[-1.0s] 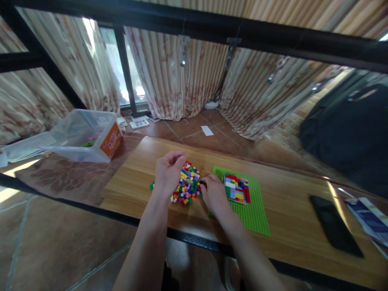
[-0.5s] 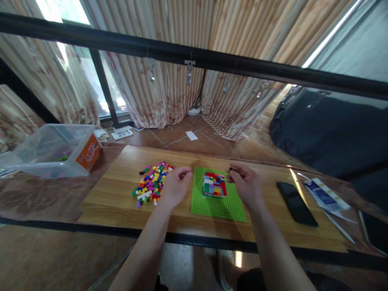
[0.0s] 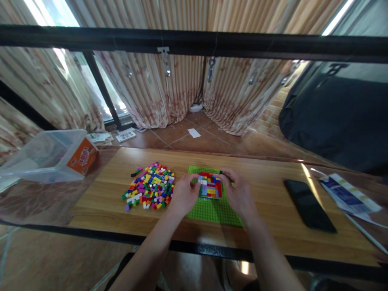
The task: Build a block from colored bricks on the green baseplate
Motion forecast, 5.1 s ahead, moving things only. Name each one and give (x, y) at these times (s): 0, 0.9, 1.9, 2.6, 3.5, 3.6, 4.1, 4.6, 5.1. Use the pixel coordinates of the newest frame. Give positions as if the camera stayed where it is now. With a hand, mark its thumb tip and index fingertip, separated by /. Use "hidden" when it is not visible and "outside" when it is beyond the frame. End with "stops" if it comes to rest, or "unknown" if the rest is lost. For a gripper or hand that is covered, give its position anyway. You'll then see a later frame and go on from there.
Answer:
dark green brick: (135, 173) (135, 173) (135, 173) (132, 173) (203, 178) (203, 178) (206, 179) (211, 180) (209, 180)
left hand: (197, 184)/(201, 179) (199, 184)/(202, 179) (199, 186)/(201, 180) (133, 177)/(136, 177) (204, 177)/(204, 177) (205, 177)/(205, 177) (207, 178)/(208, 177) (195, 176)/(195, 171) (196, 181)/(200, 178)
right hand: (220, 175)/(216, 172) (207, 179)/(208, 174) (207, 180)/(208, 174) (210, 178)/(210, 175) (205, 184)/(202, 178) (205, 185)/(202, 178) (206, 184)/(203, 178) (211, 181)/(211, 179) (207, 182)/(207, 177)

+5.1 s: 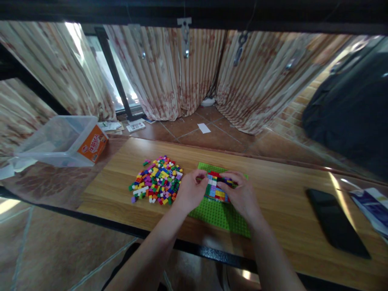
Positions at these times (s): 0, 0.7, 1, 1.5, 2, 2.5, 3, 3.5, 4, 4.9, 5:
light blue brick: hidden hidden hidden hidden hidden (183, 165) (216, 178) (219, 179) (223, 181) hidden hidden
left hand: (207, 179)/(210, 176) (209, 183)/(212, 180) (209, 184)/(212, 184) (212, 186)/(213, 185) (166, 175)/(170, 169) (184, 167)/(186, 165) (219, 178)/(216, 183) (218, 176)/(217, 188) (208, 174)/(210, 181) (205, 175)/(208, 181) (203, 174)/(206, 180)
right hand: (218, 181)/(219, 176) (222, 176)/(221, 174) (221, 177)/(220, 174) (231, 175)/(228, 172) (230, 174)/(226, 174) (235, 171)/(232, 169) (217, 183)/(214, 178) (220, 182)/(217, 176) (223, 182)/(220, 179) (225, 176)/(223, 174) (224, 176)/(222, 174)

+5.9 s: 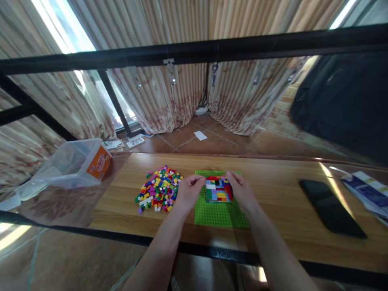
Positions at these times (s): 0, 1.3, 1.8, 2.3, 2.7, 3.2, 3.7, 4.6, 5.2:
lavender brick: hidden hidden hidden hidden hidden (181, 182) (197, 186) (236, 197) (238, 197)
left hand: (204, 180)/(207, 182) (191, 216)/(190, 220) (191, 217)/(192, 220) (192, 216)/(192, 219) (157, 207)/(156, 195) (158, 193)/(154, 183) (159, 192)/(155, 184) stops

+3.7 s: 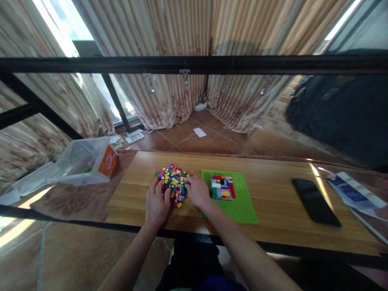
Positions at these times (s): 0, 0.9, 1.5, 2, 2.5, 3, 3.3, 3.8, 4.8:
lavender brick: (203, 184) (239, 194) (241, 194) (231, 189) (227, 189) (228, 187) hidden hidden hidden
right hand: (187, 185)/(184, 185) (240, 193)/(238, 195) (242, 197)/(238, 193) (232, 189)/(230, 189) (228, 189)/(228, 187) (230, 187)/(228, 186) (235, 187)/(234, 184) (229, 183)/(231, 181) (236, 181)/(233, 181)

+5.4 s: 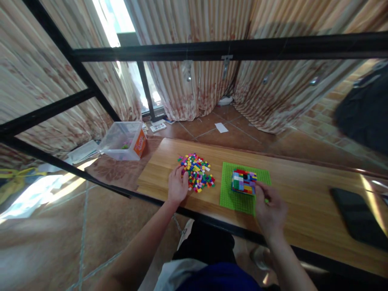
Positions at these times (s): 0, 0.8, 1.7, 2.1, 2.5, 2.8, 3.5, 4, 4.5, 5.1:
small pink brick: hidden hidden (205, 187) (212, 190) (215, 197) (219, 198) (254, 176) (249, 177) stops
small dark purple brick: hidden hidden hidden (211, 189) (213, 196) (217, 197) (215, 194) stops
left hand: (186, 173)/(185, 168) (184, 172)/(184, 168) (183, 176)/(182, 170) (212, 191)/(214, 190) (213, 198)/(217, 197) (218, 200)/(220, 199) (214, 196)/(217, 195) stops
right hand: (255, 188)/(252, 185) (200, 191)/(198, 188) (206, 190)/(203, 186) (214, 196)/(213, 193) (216, 198)/(211, 198) (221, 200)/(214, 202) (257, 178)/(252, 180) (252, 180)/(249, 182) (248, 176)/(249, 180) (245, 179)/(250, 180)

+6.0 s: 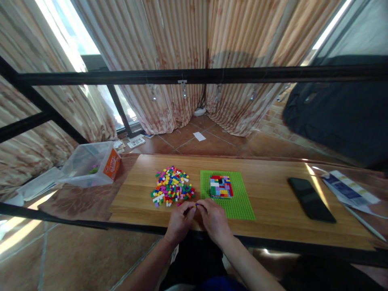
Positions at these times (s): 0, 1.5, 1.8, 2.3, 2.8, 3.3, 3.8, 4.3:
small dark purple brick: (196, 205) (224, 184) (224, 183) (224, 182) hidden hidden hidden hidden
small yellow brick: hidden (196, 207) (197, 206) (197, 206) (196, 205) (196, 205) (223, 196) (224, 185)
right hand: (199, 205)/(195, 208) (227, 183)/(224, 187) (227, 182)/(225, 185) (225, 182)/(226, 183) (227, 181)/(226, 182) (199, 208)/(194, 203) (224, 199)/(221, 195) (226, 186)/(223, 184)

